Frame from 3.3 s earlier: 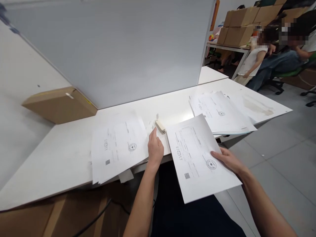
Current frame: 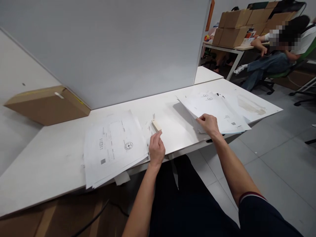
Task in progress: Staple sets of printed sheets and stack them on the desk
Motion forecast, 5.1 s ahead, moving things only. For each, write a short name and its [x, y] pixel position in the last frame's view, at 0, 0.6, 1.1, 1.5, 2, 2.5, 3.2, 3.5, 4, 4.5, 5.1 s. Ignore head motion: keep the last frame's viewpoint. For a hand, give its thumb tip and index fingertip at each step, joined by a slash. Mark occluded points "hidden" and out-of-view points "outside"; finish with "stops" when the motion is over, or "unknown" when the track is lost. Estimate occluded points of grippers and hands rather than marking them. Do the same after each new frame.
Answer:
printed paper set with seal: [207, 112] [182, 133] [183, 135] [182, 135] [181, 138] [181, 138] [183, 139] [182, 141] [178, 132] [170, 118] [169, 112]
printed paper set with seal and tables: hidden hidden hidden hidden [210, 89] [211, 110] [214, 110] stops
left hand: [162, 139]/[163, 132] [171, 137]/[171, 137] [169, 138]/[169, 135] [170, 139]/[168, 135] [170, 138]/[169, 135] [170, 139]/[169, 135] [169, 139]/[166, 136] [162, 139]/[161, 134] [157, 139]/[159, 136] [148, 130]/[147, 129] [150, 129]/[149, 126]
right hand: [198, 119]/[199, 122] [194, 134]/[195, 138] [180, 145]/[181, 149] [178, 150]/[181, 153] [236, 100]/[233, 97] [201, 118]/[202, 119] [196, 132]/[202, 136] [197, 137]/[199, 140] [198, 136]/[197, 142] [194, 127]/[196, 132] [188, 123]/[185, 119]

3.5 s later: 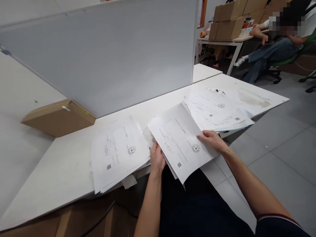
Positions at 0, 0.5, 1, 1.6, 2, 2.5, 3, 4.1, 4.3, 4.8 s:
printed paper set with seal: [182, 142] [177, 133] [166, 120] [165, 114] [164, 116] [165, 115] [198, 158] [198, 159] [201, 158] [203, 155]
left hand: [163, 141]/[161, 136] [157, 141]/[159, 139] [146, 134]/[147, 133] [149, 132]/[148, 130] [148, 133]/[149, 138] [147, 133]/[149, 135] [165, 146]/[160, 138] [158, 139]/[159, 130] stops
right hand: [198, 136]/[200, 139] [198, 135]/[199, 141] [192, 126]/[195, 131] [187, 123]/[183, 119] [184, 127]/[180, 125] [187, 127]/[185, 128] [211, 152]/[209, 152] [208, 150]/[204, 151] [209, 148]/[205, 148] [211, 144]/[207, 145]

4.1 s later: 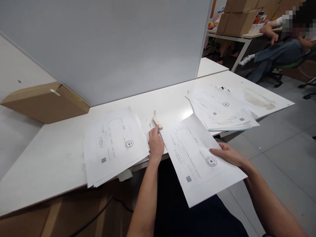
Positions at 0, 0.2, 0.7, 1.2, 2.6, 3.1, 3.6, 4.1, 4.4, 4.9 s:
printed paper set with seal: [199, 158] [202, 157] [205, 155] [206, 154] [204, 147] [133, 135] [114, 145] stops
printed paper set with seal and tables: [217, 105] [217, 105] [217, 105] [217, 105] [217, 105] [217, 105] [217, 105] [214, 104] [211, 102] [162, 130]
right hand: [210, 150]/[205, 149] [212, 148]/[207, 147] [214, 143]/[209, 144] [216, 143]/[210, 143] [215, 139]/[210, 138] [152, 125]/[151, 125] [138, 124]/[142, 125] [199, 110]/[204, 108] [201, 109]/[200, 110] [195, 146]/[190, 150]

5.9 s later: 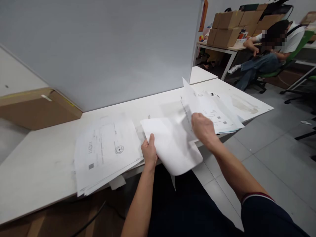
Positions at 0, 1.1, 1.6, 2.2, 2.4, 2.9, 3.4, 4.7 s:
printed paper set with seal and tables: [170, 145] [162, 130] [162, 116] [161, 114] [161, 112] [183, 148] [193, 161] [193, 155]
left hand: [153, 135]/[154, 134] [153, 136]/[153, 128] [147, 131]/[146, 124] [147, 131]/[148, 127] [147, 132]/[147, 129] [154, 139]/[154, 136] [153, 141]/[152, 130] [150, 142]/[154, 130]
right hand: [197, 120]/[194, 121] [184, 125]/[179, 122] [185, 120]/[180, 116] [182, 123]/[178, 123] [190, 119]/[186, 120] [198, 143]/[197, 146] [203, 152]/[202, 154] [202, 145]/[199, 148]

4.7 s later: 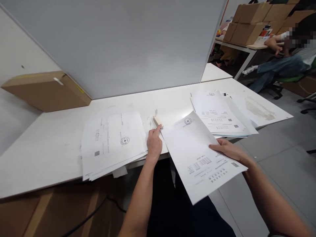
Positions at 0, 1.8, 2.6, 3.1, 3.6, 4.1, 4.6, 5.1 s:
printed paper set with seal and tables: [200, 155] [113, 139] stops
printed paper set with seal and tables: [215, 112] [215, 112] [215, 112] [210, 113] [197, 123] [189, 125] [191, 127] [191, 140]
right hand: [210, 146]/[206, 149] [145, 120]/[150, 120] [202, 121]/[201, 122] [200, 120]/[200, 123] [184, 135]/[188, 139] [188, 135]/[190, 143] [187, 142]/[189, 148] [210, 137]/[216, 137]

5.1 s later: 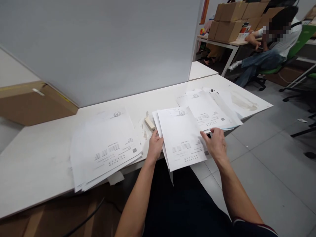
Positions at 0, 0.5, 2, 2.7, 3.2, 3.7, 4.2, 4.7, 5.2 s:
printed paper set with seal and tables: [181, 138] [170, 134] [184, 142] [164, 115] [161, 113] [168, 118] [192, 156] [191, 154] [191, 153]
left hand: [168, 136]/[163, 127] [142, 139]/[142, 142] [163, 140]/[154, 134] [141, 124]/[140, 118] [141, 124]/[140, 118] [142, 125]/[143, 121] [151, 136]/[151, 127] [150, 137]/[151, 125] [151, 138]/[152, 125]
right hand: [200, 133]/[206, 132] [213, 139]/[212, 141] [199, 146]/[197, 142] [180, 123]/[178, 119] [177, 125]/[175, 123] [191, 127]/[190, 129] [204, 153]/[200, 154] [201, 148]/[199, 150] [203, 149]/[201, 151]

